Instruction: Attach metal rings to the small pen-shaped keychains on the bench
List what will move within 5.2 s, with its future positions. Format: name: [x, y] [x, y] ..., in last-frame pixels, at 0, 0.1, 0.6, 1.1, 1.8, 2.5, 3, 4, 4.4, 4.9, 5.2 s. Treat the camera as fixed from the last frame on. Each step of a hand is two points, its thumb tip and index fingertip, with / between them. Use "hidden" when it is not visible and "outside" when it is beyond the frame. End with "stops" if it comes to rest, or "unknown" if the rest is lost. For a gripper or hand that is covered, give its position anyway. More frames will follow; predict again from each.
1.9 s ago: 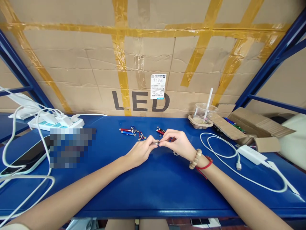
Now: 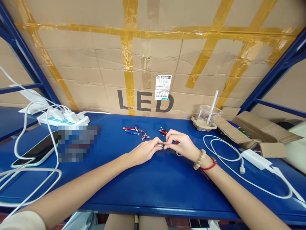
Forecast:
small pen-shaped keychain with silver tip: [161, 146] [160, 145] [158, 142] [158, 139] [159, 140] [159, 142] [160, 140] [156, 136] [157, 136] [160, 142] [160, 140]
left hand: [161, 146]/[161, 146] [161, 146]/[158, 146] [161, 144]/[163, 141] [158, 141]/[160, 141] [158, 142]/[160, 142] [159, 144]/[162, 143] [159, 142]/[164, 139] [155, 137]/[158, 136] [156, 138]/[159, 136] [159, 144]/[162, 143] [159, 142]/[160, 142]
right hand: [165, 146]/[166, 147] [163, 146]/[167, 147] [160, 143]/[165, 144] [162, 140]/[162, 138] [163, 141]/[165, 143] [162, 143]/[166, 146] [161, 142]/[164, 143] [170, 150]/[169, 148] [164, 139]/[161, 134] [163, 140]/[164, 141] [163, 139]/[161, 138]

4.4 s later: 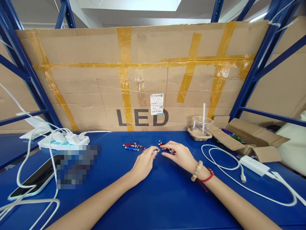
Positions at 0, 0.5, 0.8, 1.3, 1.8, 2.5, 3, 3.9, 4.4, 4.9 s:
small pen-shaped keychain with silver tip: [156, 151] [160, 157] [160, 154] [161, 152] [161, 154] [160, 154] [161, 158] [158, 154] stops
left hand: [155, 153]/[158, 151] [159, 159]/[161, 157] [159, 157]/[160, 157] [158, 155]/[159, 154] [159, 158]/[163, 151] [158, 156]/[161, 154] [159, 160]/[158, 160] [159, 156]/[161, 152] stops
right hand: [163, 153]/[160, 148] [162, 154]/[164, 155] [162, 153]/[161, 152] [161, 151]/[162, 150] [162, 155]/[166, 157] [163, 157]/[163, 155] [163, 160]/[166, 161] [160, 156]/[165, 156] [163, 156]/[161, 152] [164, 155]/[161, 152]

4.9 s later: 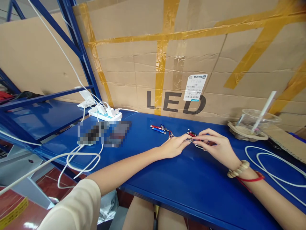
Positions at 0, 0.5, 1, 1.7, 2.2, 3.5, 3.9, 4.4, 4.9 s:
left hand: [190, 142]/[192, 141] [191, 143]/[191, 144] [191, 144]/[190, 143] [190, 145]/[186, 145] [190, 145]/[188, 144] [192, 143]/[193, 143] [190, 144]/[192, 147] [189, 145]/[194, 145] [192, 146]/[193, 147]
right hand: [196, 143]/[193, 139] [196, 144]/[194, 140] [196, 144]/[195, 142] [191, 146]/[194, 147] [190, 143]/[194, 148] [194, 144]/[193, 144] stops

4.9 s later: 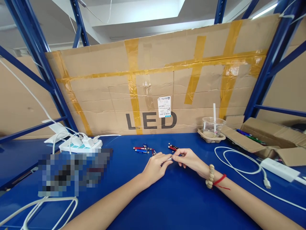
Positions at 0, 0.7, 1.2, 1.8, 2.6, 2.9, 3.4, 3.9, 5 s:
left hand: [172, 161]/[174, 163] [171, 160]/[172, 163] [171, 161]/[174, 161] [170, 159]/[172, 159] [170, 158]/[171, 157] [171, 158]/[171, 159] [170, 157]/[172, 156] [169, 155]/[170, 155] [171, 158]/[173, 156]
right hand: [171, 156]/[174, 160] [170, 155]/[173, 158] [170, 155]/[173, 158] [170, 154]/[173, 158] [171, 154]/[169, 152] [171, 154]/[168, 153] [171, 154]/[168, 153] [175, 148]/[173, 145] [173, 155]/[174, 151]

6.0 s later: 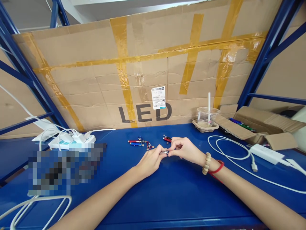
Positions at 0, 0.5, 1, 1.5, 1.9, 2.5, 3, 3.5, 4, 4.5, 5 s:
left hand: [165, 153]/[163, 154] [165, 153]/[161, 154] [167, 152]/[165, 150] [165, 152]/[165, 152] [165, 152]/[163, 150] [165, 151]/[162, 148] [165, 151]/[162, 149] [165, 151]/[162, 149] [169, 153]/[165, 151] [166, 150]/[166, 151] [166, 152]/[162, 150]
right hand: [167, 154]/[170, 153] [166, 150]/[170, 152] [168, 142]/[172, 143] [169, 151]/[170, 151] [168, 152]/[167, 152] [167, 152]/[167, 152] [167, 152]/[168, 153] [169, 152]/[169, 151] [168, 152]/[166, 152] [167, 154]/[167, 154] [166, 155]/[167, 153]

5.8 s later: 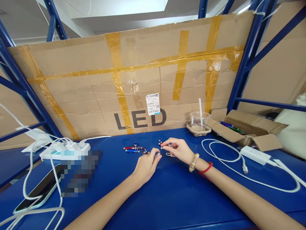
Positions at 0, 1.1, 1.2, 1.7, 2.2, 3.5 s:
left hand: [160, 155]/[159, 154] [158, 155]/[161, 155] [158, 155]/[160, 156] [160, 158]/[157, 161] [160, 157]/[158, 159] [161, 156]/[161, 157]
right hand: [164, 148]/[162, 147] [161, 157]/[161, 156] [161, 156]/[162, 157] [161, 160]/[164, 161] [161, 159]/[163, 157] [163, 156]/[161, 156]

